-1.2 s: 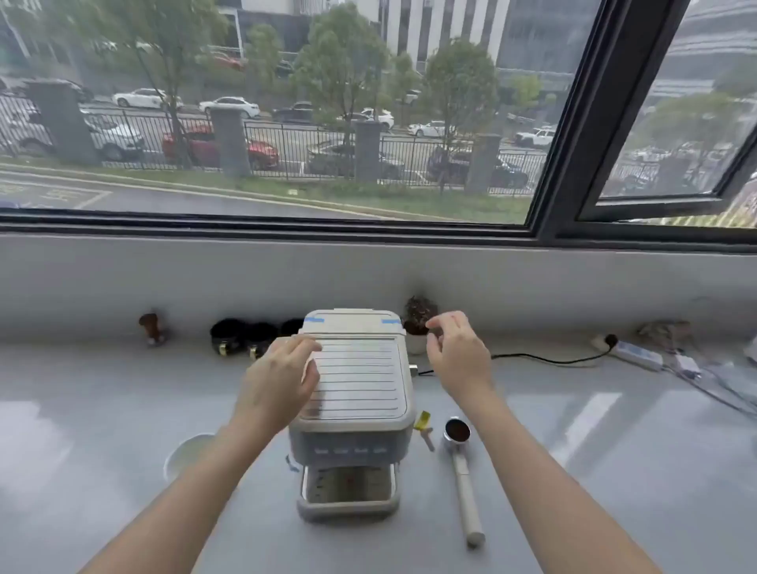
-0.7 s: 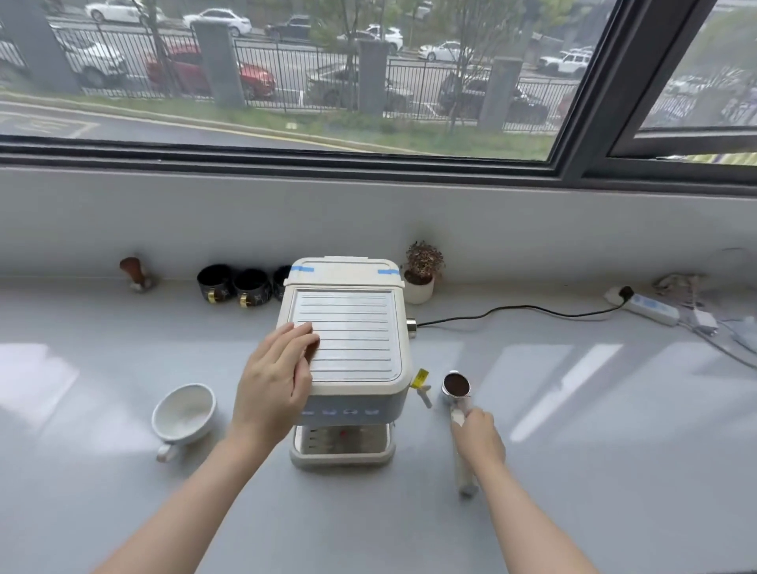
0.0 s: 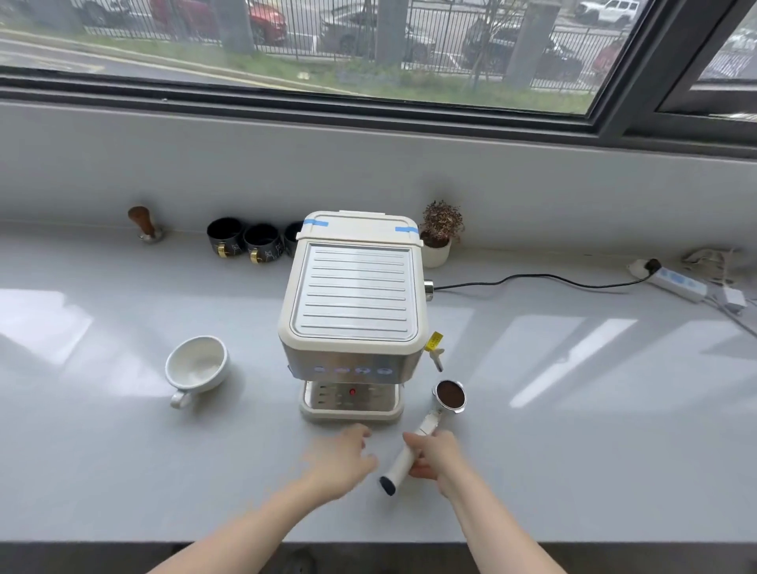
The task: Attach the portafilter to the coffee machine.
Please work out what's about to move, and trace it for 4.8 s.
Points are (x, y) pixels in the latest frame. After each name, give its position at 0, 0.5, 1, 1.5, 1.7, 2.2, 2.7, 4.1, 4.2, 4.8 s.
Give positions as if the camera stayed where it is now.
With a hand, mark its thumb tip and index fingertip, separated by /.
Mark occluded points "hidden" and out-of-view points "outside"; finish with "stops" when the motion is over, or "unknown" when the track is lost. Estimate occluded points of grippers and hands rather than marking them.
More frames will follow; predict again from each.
portafilter with cream handle: (426, 428) (387, 440) (309, 416) (301, 404) (300, 395) (301, 391) (284, 384) (326, 403) (334, 405) (348, 407)
left hand: (372, 453)/(370, 436) (370, 470)/(364, 464) (298, 446)/(297, 447) (299, 424)/(292, 434) (307, 407)/(300, 419) (306, 404)/(295, 414) (300, 392)/(282, 400) (336, 424)/(329, 434) (346, 425)/(340, 437) (359, 419)/(354, 442)
right hand: (403, 441)/(411, 443) (368, 450)/(372, 461) (414, 271)/(416, 257) (377, 270)/(392, 247) (374, 271)/(390, 245) (372, 272)/(390, 245) (373, 272)/(391, 245) (373, 276)/(387, 250) (374, 277)/(394, 249) (377, 278)/(403, 248)

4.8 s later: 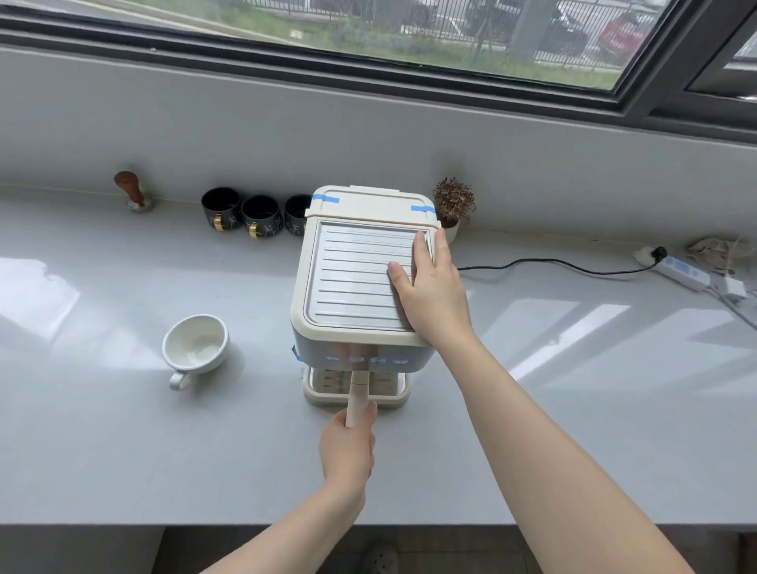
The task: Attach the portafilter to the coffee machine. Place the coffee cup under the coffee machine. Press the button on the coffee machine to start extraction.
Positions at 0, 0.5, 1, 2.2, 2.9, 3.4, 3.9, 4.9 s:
white coffee cup: (195, 346) (195, 346) (190, 348) (364, 378) (361, 390) stops
left hand: (369, 405)/(364, 429) (241, 388)/(252, 403) (177, 380)/(189, 387) (330, 377)/(333, 391) (282, 320)/(300, 314) (340, 371)/(321, 310) stops
right hand: (394, 261)/(421, 230) (426, 274)/(424, 251) (433, 300)/(418, 278) (432, 300)/(416, 277) (437, 301)/(417, 284) (372, 357)/(417, 314) stops

